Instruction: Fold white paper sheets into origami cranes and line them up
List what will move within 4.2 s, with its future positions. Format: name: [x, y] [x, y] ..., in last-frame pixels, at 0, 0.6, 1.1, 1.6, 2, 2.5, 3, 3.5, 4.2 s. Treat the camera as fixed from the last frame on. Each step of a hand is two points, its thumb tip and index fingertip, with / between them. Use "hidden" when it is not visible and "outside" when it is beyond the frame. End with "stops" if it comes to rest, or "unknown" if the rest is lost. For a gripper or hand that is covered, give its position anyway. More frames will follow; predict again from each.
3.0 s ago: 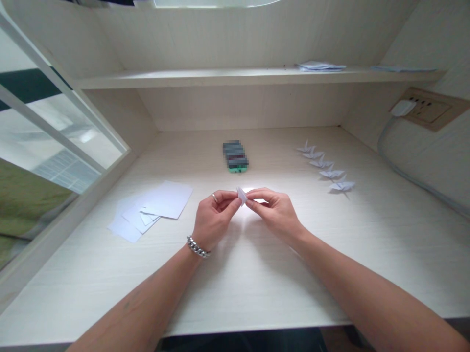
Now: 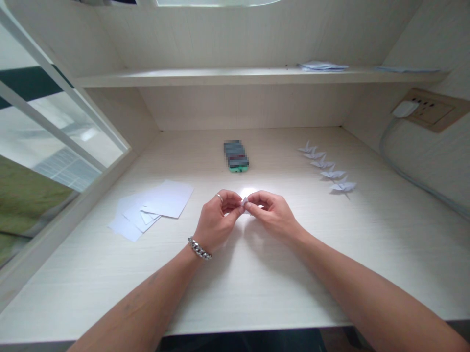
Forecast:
white origami paper crane: [245, 202] [246, 209] [246, 207] [240, 208] [240, 206] [241, 203] [241, 203] [244, 208] [245, 218]
left hand: [247, 207]/[240, 202] [248, 211]/[242, 204] [250, 210]/[241, 200] [243, 202]/[240, 207] [242, 199]/[239, 204] [243, 199]/[241, 205] [241, 198]/[246, 198] [249, 205]/[243, 205] [250, 215]/[247, 216]
right hand: [245, 205]/[245, 206] [244, 207]/[244, 210] [245, 204]/[243, 205] [241, 212]/[244, 217] [241, 210]/[244, 217] [245, 205]/[244, 208] [243, 206]/[242, 206] [246, 204]/[247, 201] [247, 215]/[250, 215]

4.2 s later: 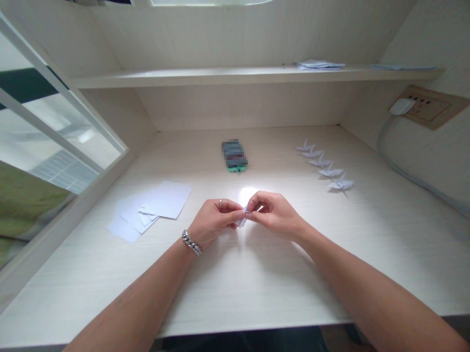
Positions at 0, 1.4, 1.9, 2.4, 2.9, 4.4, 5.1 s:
white origami paper crane: [243, 217] [241, 208] [241, 206] [240, 207] [240, 204] [245, 210] [244, 209]
left hand: [248, 214]/[245, 215] [248, 208]/[244, 210] [246, 206]/[242, 204] [246, 206]/[241, 207] [246, 202]/[244, 200] [249, 211]/[238, 205] [248, 209]/[243, 207]
right hand: [245, 214]/[248, 214] [250, 207]/[243, 210] [245, 205]/[244, 206] [246, 208]/[246, 211] [248, 199]/[245, 204] [248, 198]/[244, 201] [245, 202]/[242, 199]

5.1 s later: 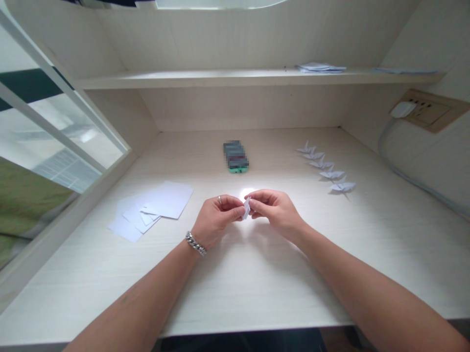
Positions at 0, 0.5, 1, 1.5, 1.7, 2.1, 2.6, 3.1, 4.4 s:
left hand: [249, 209]/[244, 208] [247, 203]/[245, 209] [245, 203]/[238, 202] [243, 201]/[238, 199] [247, 206]/[242, 204] [247, 206]/[243, 211] [248, 207]/[242, 220] [250, 206]/[243, 221] [243, 200]/[240, 216]
right hand: [247, 202]/[244, 200] [249, 205]/[243, 203] [248, 206]/[243, 204] [255, 200]/[252, 194] [250, 205]/[250, 211] [249, 207]/[256, 217] [246, 210]/[251, 220] [247, 211]/[253, 219] [253, 202]/[256, 212]

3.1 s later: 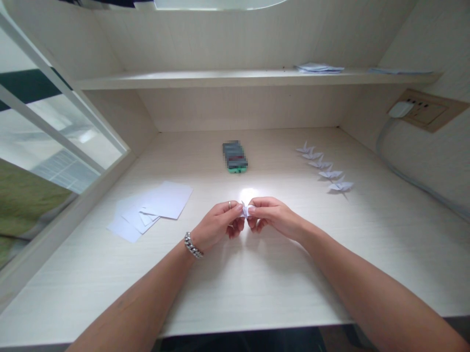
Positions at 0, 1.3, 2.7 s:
white origami paper crane: [246, 211] [246, 204] [244, 202]
left hand: [249, 206]/[243, 221] [242, 201]/[239, 216] [239, 200]/[237, 214]
right hand: [246, 211]/[252, 219] [252, 202]/[255, 212] [253, 200]/[254, 210]

